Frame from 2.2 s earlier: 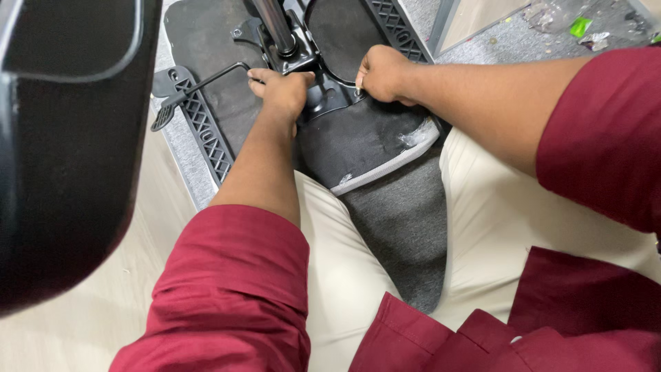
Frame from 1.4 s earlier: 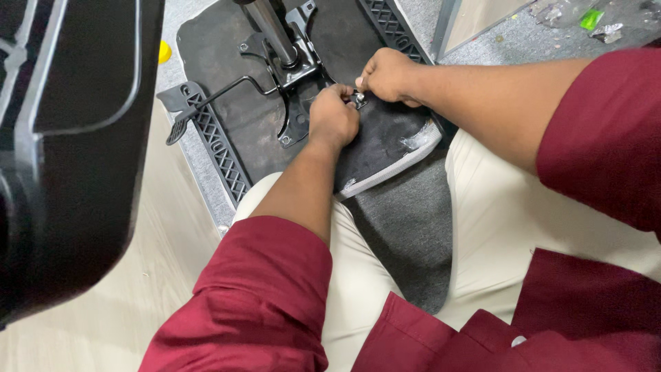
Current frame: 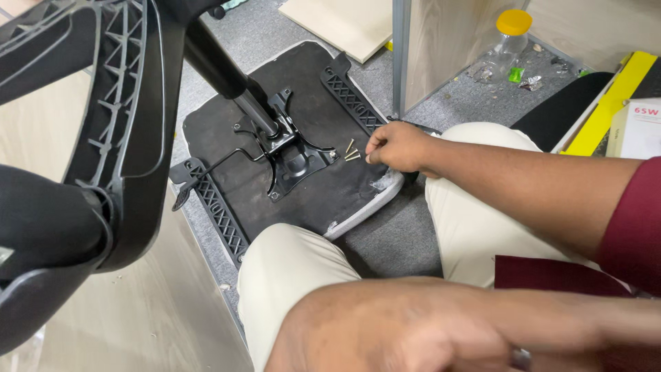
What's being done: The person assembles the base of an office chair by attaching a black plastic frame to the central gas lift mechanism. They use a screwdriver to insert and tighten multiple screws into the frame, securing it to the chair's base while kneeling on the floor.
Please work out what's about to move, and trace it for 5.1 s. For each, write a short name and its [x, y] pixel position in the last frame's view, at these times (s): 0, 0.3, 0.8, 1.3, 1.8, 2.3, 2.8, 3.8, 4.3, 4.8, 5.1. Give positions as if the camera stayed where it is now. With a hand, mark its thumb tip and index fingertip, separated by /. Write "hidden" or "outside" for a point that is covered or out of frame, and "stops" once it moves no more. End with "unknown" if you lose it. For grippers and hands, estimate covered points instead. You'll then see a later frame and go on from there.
left hand: [461, 329]/[538, 260] [474, 259]/[517, 216] [656, 167]/outside unknown
right hand: [369, 162]/[370, 159] [365, 164]/[366, 163] [436, 134]/[425, 142] unknown

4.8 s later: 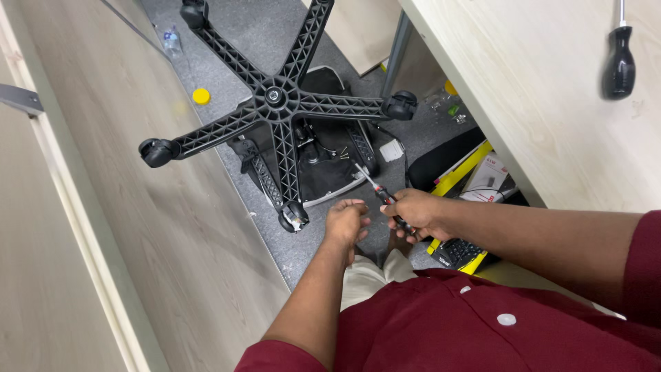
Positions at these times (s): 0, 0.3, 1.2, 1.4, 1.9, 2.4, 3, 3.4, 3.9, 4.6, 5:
red and black screwdriver: [384, 196] [383, 175] [363, 146] [361, 145] [369, 129] [363, 127] [357, 129] [357, 129] [357, 129] [354, 130] [353, 135]
single metal screw: [338, 151] [338, 151] [338, 151] [338, 151] [338, 151] [338, 151] [352, 152] stops
left hand: [364, 209]/[364, 205] [361, 191]/[363, 189] [363, 155]/[367, 154] [360, 157]/[363, 155] [347, 150]/[339, 145] [349, 142]/[349, 135] [348, 151]/[354, 144] [352, 150]/[354, 145] [351, 154]/[351, 149] [349, 152]/[350, 150] [346, 150]/[351, 151]
right hand: [381, 210]/[386, 217] [380, 184]/[385, 190] [366, 154]/[368, 158] [364, 153]/[366, 154] [372, 139]/[370, 134] [358, 128]/[359, 116] [357, 130]/[353, 120] [358, 130]/[354, 120] [356, 131]/[353, 121] [354, 133]/[350, 124] [351, 141]/[345, 129]

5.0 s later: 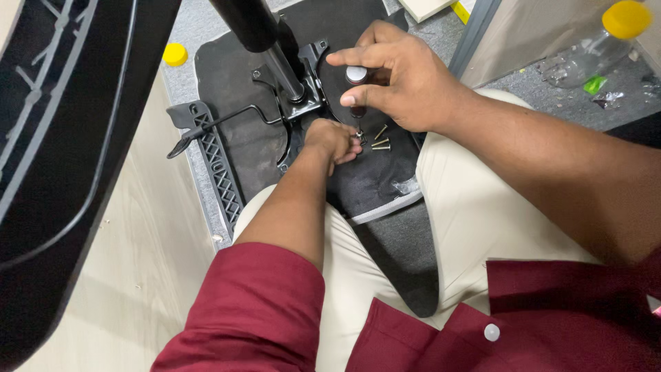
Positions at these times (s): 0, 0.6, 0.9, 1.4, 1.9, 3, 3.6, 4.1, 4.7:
left hand: [347, 130]/[357, 133] [364, 112]/[355, 87] [365, 105]/[360, 88] [360, 107]/[359, 84] [363, 116]/[351, 88] [380, 116]/[369, 95] [374, 113]/[361, 91] [375, 117]/[364, 94] [366, 113]/[357, 86]
right hand: [347, 103]/[332, 65] [354, 82]/[353, 58] [361, 74]/[357, 61] [359, 79]/[354, 70] [348, 83]/[355, 68] [360, 87]/[371, 74] [366, 84]/[360, 73] [356, 95]/[368, 78] [360, 87]/[369, 76]

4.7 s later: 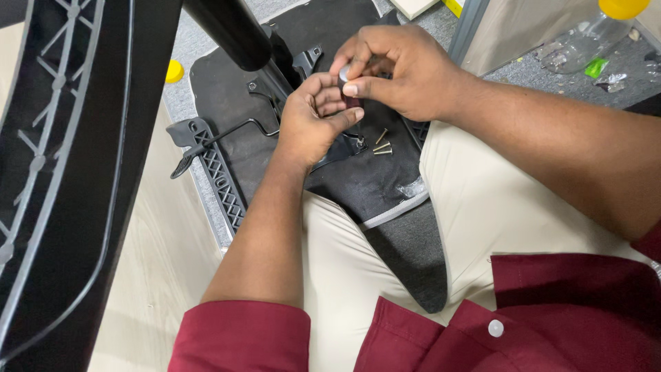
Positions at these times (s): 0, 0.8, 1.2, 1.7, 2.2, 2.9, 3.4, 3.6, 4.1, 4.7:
red and black screwdriver: [351, 95] [344, 90] [351, 86] [346, 87] [351, 82] [351, 83] [347, 86] [350, 74] [353, 81] [354, 93]
left hand: [359, 115]/[348, 88] [362, 107]/[336, 82] [367, 109]/[344, 83] [366, 110]/[349, 84] [359, 110]/[341, 79] [365, 112]/[345, 72] [370, 116]/[339, 56] [357, 109]/[338, 52] [366, 115]/[334, 61] [372, 117]/[351, 68]
right hand: [349, 90]/[357, 78] [341, 81]/[353, 69] [334, 99]/[329, 82] [343, 108]/[338, 79] [347, 99]/[330, 70] [348, 105]/[349, 59] [353, 85]/[338, 58] [345, 94]/[333, 39] [340, 94]/[339, 61] [345, 79]/[336, 65]

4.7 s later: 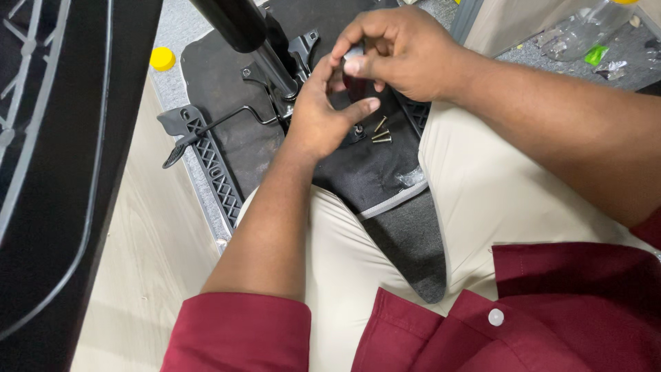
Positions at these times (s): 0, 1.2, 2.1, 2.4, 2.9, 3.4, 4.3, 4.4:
left hand: [373, 107]/[352, 55] [366, 106]/[349, 49] [369, 109]/[352, 52] [368, 115]/[350, 61] [372, 116]/[358, 61] [371, 120]/[353, 73] [366, 115]/[352, 53] [370, 115]/[347, 51]
right hand: [346, 65]/[337, 51] [354, 59]/[340, 46] [346, 91]/[344, 60] [348, 96]/[345, 60] [352, 80]/[342, 71] [349, 104]/[351, 77] [356, 83]/[344, 69] [347, 89]/[347, 71]

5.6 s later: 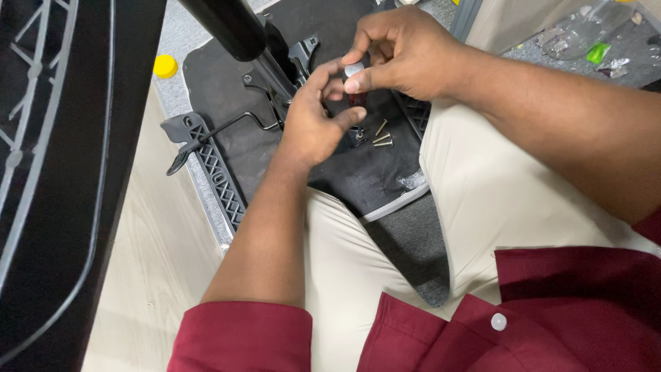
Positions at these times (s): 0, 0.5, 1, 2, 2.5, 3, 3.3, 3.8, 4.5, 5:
left hand: [364, 117]/[346, 65] [365, 114]/[359, 74] [368, 117]/[354, 84] [364, 120]/[360, 88] [369, 116]/[364, 90] [372, 117]/[360, 91] [372, 121]/[344, 107] [375, 120]/[356, 97] [372, 124]/[357, 102] [373, 124]/[366, 107]
right hand: [345, 88]/[350, 69] [348, 77]/[337, 75] [345, 99]/[349, 79] [347, 90]/[365, 76] [351, 90]/[338, 83] [345, 103]/[349, 87] [350, 84]/[344, 79] [352, 91]/[353, 76] [353, 98]/[357, 82] [354, 95]/[363, 83]

